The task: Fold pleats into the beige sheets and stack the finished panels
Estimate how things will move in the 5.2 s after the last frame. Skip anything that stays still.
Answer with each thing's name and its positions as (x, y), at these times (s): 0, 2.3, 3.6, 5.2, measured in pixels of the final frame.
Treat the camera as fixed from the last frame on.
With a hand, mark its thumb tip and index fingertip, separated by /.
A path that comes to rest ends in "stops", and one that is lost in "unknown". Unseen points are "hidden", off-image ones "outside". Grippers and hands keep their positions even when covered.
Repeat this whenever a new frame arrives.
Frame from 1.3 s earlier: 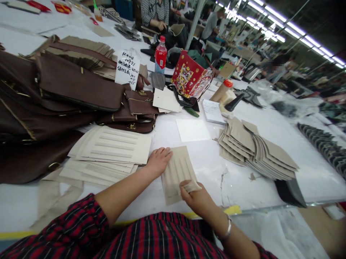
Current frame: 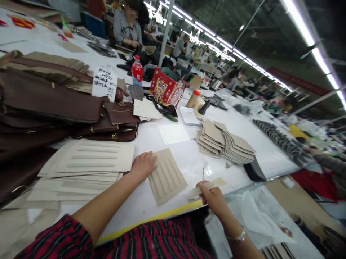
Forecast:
flat cream creasing stick: (208, 188) (218, 163) stops
cream ribbed backing sheet: (95, 157) (104, 157) (173, 168) (195, 186)
beige sheet with white underside: (174, 133) (174, 133) (174, 132) (192, 155)
left hand: (156, 164)/(157, 158) (112, 171)/(114, 159) (167, 163)/(164, 168) (206, 150)/(204, 150)
right hand: (198, 186)/(196, 192) (194, 157)/(193, 157) (170, 138)/(170, 138) unknown

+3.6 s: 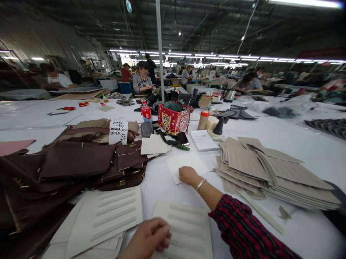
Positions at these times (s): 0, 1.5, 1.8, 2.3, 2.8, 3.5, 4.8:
cream ribbed backing sheet: (184, 230) outside outside outside outside hidden hidden
beige sheet with white underside: (187, 165) (203, 208) (204, 220) (184, 216) (188, 216) (183, 230) (178, 223)
left hand: (170, 228)/(169, 234) (217, 219)/(216, 213) (189, 254)/(188, 217) (170, 232)/(167, 220) (163, 233)/(158, 210) (167, 228)/(166, 211) (168, 230)/(165, 220)

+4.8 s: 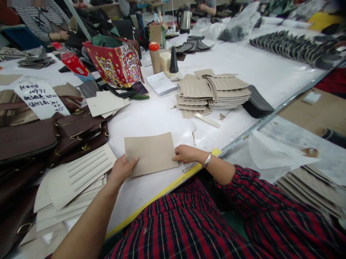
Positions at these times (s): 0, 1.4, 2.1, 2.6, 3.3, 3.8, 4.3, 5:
left hand: (139, 158)/(137, 155) (132, 168)/(132, 155) (174, 175)/(179, 167) (174, 165)/(175, 163) (171, 159)/(175, 156) (147, 184)/(155, 172) (138, 180)/(141, 174) (152, 163)/(151, 160)
right hand: (174, 160)/(177, 161) (172, 160)/(177, 161) (174, 159)/(177, 159) (173, 148)/(173, 147) (170, 137)/(170, 128) (164, 177)/(156, 173) (170, 170)/(162, 166) (161, 160)/(159, 157)

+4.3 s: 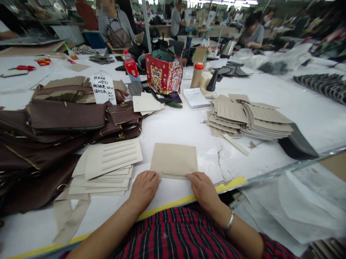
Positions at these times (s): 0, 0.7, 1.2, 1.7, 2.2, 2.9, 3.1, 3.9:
flat cream creasing stick: (236, 145) (236, 145) (236, 145) (236, 145) (236, 145) (236, 145) (236, 145) (228, 136)
left hand: (161, 180)/(163, 175) (176, 169)/(174, 166) (174, 163)/(173, 160) (173, 158)/(171, 155) (176, 155)/(176, 148) (170, 154)/(168, 144) (169, 161)/(167, 149) (180, 162)/(174, 148)
right hand: (192, 182)/(185, 175) (184, 168)/(182, 165) (182, 164)/(181, 160) (184, 158)/(184, 155) (178, 153)/(176, 149) (194, 171)/(188, 163) (176, 163)/(176, 151) (232, 148)/(230, 142)

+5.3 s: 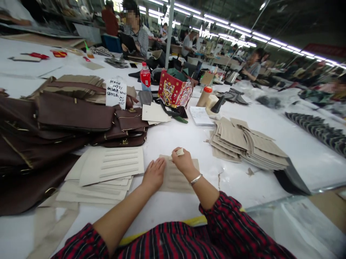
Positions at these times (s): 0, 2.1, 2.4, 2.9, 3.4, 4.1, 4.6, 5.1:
flat cream creasing stick: (180, 152) (186, 153) (183, 152) (183, 151) (190, 165) (180, 160) (180, 158) (173, 152)
beige sheet with white underside: (177, 174) (174, 174) (173, 174) (173, 174) (173, 175) (171, 176) stops
left hand: (160, 170)/(166, 162) (176, 189)/(176, 168) unknown
right hand: (175, 152)/(173, 154) (181, 157)/(181, 162) (179, 155)/(179, 159) (179, 156)/(178, 160) (183, 166)/(182, 170) (176, 161)/(176, 165) (173, 160)/(174, 163) (169, 159)/(170, 163)

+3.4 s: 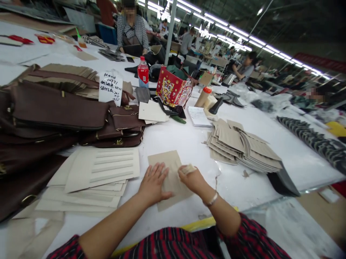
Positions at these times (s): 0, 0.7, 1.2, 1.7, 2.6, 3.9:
flat cream creasing stick: (188, 169) (178, 163) (177, 162) (170, 156) (178, 185) (159, 169)
left hand: (172, 196)/(168, 169) (173, 196)/(168, 169) (160, 203)/(159, 171) (159, 205)/(158, 172) (160, 206)/(155, 168) (146, 181)/(153, 165)
right hand: (181, 171)/(180, 175) (174, 165)/(174, 169) (171, 164)/(172, 167) (166, 163)/(167, 167) (169, 183)/(169, 188) (154, 174)/(155, 181)

